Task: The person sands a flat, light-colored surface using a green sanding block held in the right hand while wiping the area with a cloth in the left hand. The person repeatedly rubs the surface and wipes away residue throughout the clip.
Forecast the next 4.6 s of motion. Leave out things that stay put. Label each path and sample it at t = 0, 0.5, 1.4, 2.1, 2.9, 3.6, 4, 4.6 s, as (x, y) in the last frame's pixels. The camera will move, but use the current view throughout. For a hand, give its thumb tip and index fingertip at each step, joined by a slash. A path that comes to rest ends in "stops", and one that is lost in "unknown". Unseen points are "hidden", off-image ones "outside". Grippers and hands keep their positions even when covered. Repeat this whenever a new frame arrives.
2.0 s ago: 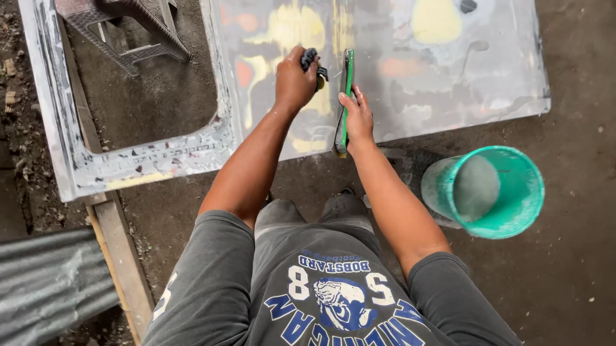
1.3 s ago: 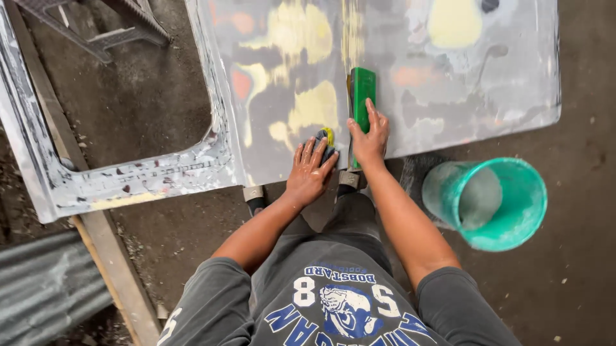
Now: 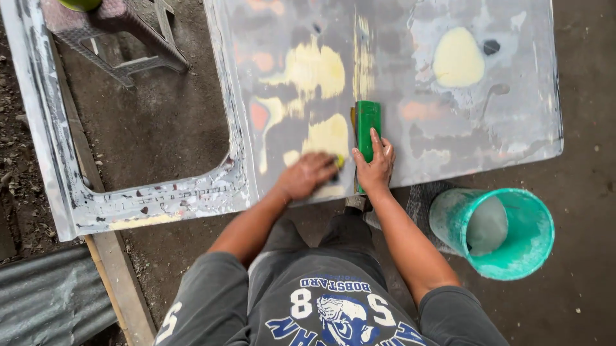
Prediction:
green sanding block with sandpaper: (368, 144) (342, 159) (348, 133) (347, 136) (350, 157) stops
gray and yellow cloth: (331, 165) (289, 121) (288, 121) (287, 120) (296, 146) stops
left hand: (322, 177)/(337, 164) (295, 140)/(292, 117) (295, 139)/(290, 117) (293, 139)/(288, 117) (356, 195)/(340, 162) (360, 205)/(334, 168) (360, 207)/(334, 170) (353, 181)/(321, 154)
right hand: (354, 153)/(373, 130) (330, 175)/(342, 148) (337, 146)/(348, 126) (337, 152)/(348, 130) (359, 166)/(366, 147) (359, 178)/(365, 160) (359, 175)/(363, 160) (356, 166)/(364, 151)

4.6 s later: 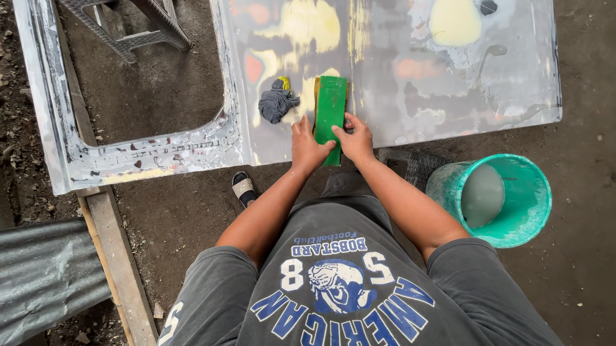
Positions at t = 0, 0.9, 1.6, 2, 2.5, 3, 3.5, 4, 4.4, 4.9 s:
green sanding block with sandpaper: (330, 119) (326, 113) (319, 115) (326, 68) (321, 82) (325, 94) (323, 112) (325, 128) (327, 98) (327, 85)
left hand: (332, 143)/(302, 115) (290, 113)/(281, 84) (283, 111)/(277, 84) (281, 106)/(280, 82) stops
right hand: (336, 129)/(345, 116) (310, 123)/(331, 105) (307, 132)/(317, 102) (316, 78)/(327, 47) (309, 95)/(322, 66) (312, 103)/(328, 73) (311, 120)/(324, 92) (313, 137)/(326, 109) (313, 105)/(327, 77) (314, 95)/(328, 67)

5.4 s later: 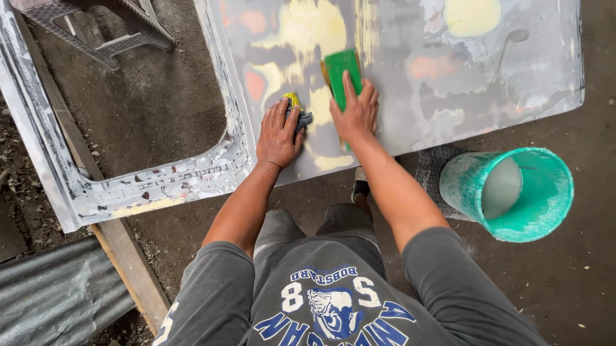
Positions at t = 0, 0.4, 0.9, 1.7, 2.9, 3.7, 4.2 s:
green sanding block with sandpaper: (346, 96) (352, 146) (347, 136) (348, 125) (338, 126) (334, 89) (334, 97)
right hand: (332, 103)/(346, 71) (338, 154)/(351, 124) (335, 146)/(349, 115) (334, 134)/(348, 103) (326, 134)/(340, 101) (320, 97)/(335, 63) (320, 105)/(333, 72)

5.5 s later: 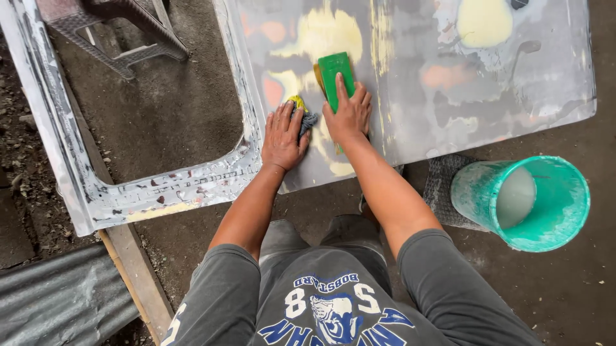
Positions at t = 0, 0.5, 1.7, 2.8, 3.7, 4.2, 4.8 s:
green sanding block with sandpaper: (339, 98) (338, 118) (341, 138) (344, 165) (337, 102) (345, 141) (350, 150)
right hand: (325, 107)/(339, 74) (326, 125)/(338, 93) (329, 147)/(341, 116) (331, 178)/(342, 148) (325, 111)/(337, 79) (334, 150)/(345, 118) (339, 162)/(351, 132)

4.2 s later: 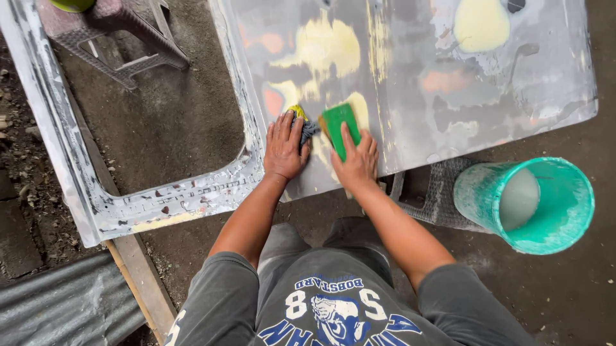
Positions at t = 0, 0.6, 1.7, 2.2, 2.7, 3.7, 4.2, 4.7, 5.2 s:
green sanding block with sandpaper: (345, 145) (350, 154) (365, 160) (364, 112) (361, 96) (368, 164) (363, 129) (356, 104) (355, 121)
right hand: (333, 154)/(344, 123) (339, 166)/(350, 136) (351, 165)/(366, 135) (349, 120)/(366, 89) (346, 105)/(362, 73) (352, 169)/(367, 141) (348, 137)/(364, 105) (341, 109)/(357, 77) (341, 123)/(356, 93)

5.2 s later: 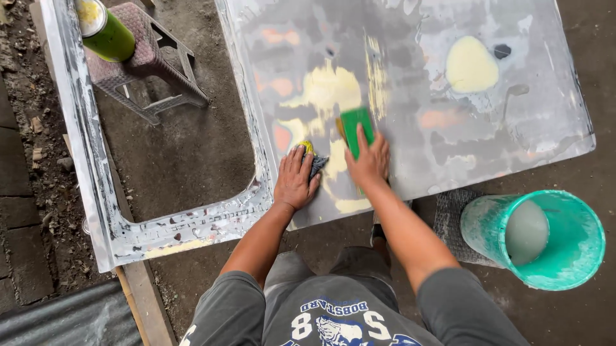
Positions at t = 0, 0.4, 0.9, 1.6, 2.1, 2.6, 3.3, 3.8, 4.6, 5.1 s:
green sanding block with sandpaper: (360, 150) (360, 193) (355, 133) (358, 156) (363, 135) (367, 143) (365, 137) (366, 177) (365, 137) (372, 185)
left hand: (317, 176)/(309, 152) (314, 177)/(308, 152) (322, 181)/(314, 156) (320, 184)/(320, 162) (321, 185)/(316, 164) (319, 184)/(316, 162) stops
right hand: (346, 152)/(359, 124) (348, 202)/(357, 173) (342, 144)/(352, 117) (346, 165)/(359, 137) (351, 142)/(365, 114) (353, 148)/(368, 120) (351, 142)/(366, 115) (353, 183)/(366, 154) (350, 141)/(367, 113) (360, 191)/(374, 164)

